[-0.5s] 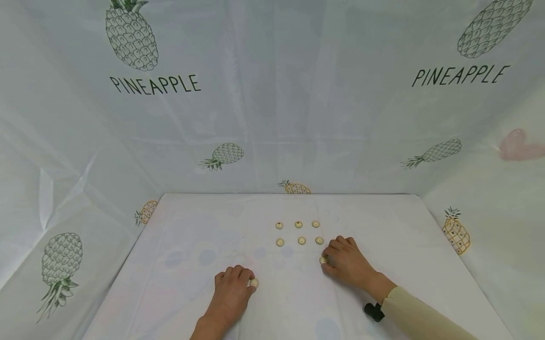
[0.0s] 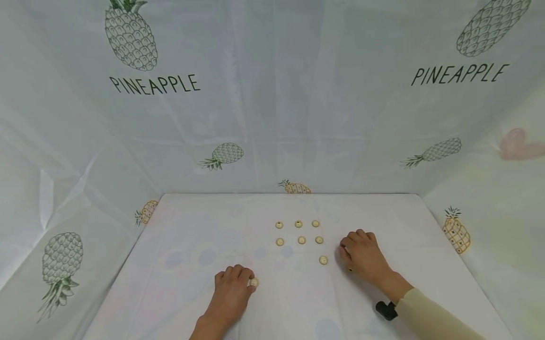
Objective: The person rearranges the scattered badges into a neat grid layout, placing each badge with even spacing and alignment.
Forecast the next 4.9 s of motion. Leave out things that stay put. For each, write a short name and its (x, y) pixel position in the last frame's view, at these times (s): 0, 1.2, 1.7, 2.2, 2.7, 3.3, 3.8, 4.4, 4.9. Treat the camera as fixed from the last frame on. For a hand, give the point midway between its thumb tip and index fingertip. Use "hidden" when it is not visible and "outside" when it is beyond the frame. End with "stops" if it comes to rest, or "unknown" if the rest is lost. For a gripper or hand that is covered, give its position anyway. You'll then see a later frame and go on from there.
round cream badge with gold rim: hidden (350, 260) (348, 261) (347, 260) (348, 259) (346, 260) (337, 259) (319, 259) (306, 260)
right hand: (346, 253) (355, 268) (353, 267) (352, 265) (353, 264) (352, 264) (341, 263) (324, 261) (311, 263)

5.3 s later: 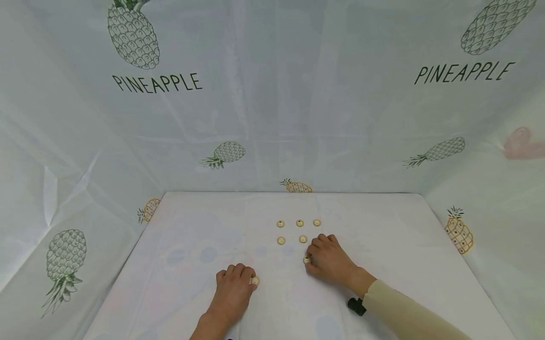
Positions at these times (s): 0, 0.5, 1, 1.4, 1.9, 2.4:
round cream badge with gold rim: (255, 280) (255, 280) (256, 280) (265, 271) (283, 261) (281, 261)
left hand: (254, 289) (255, 288) (254, 287) (264, 275) (280, 265) (280, 264)

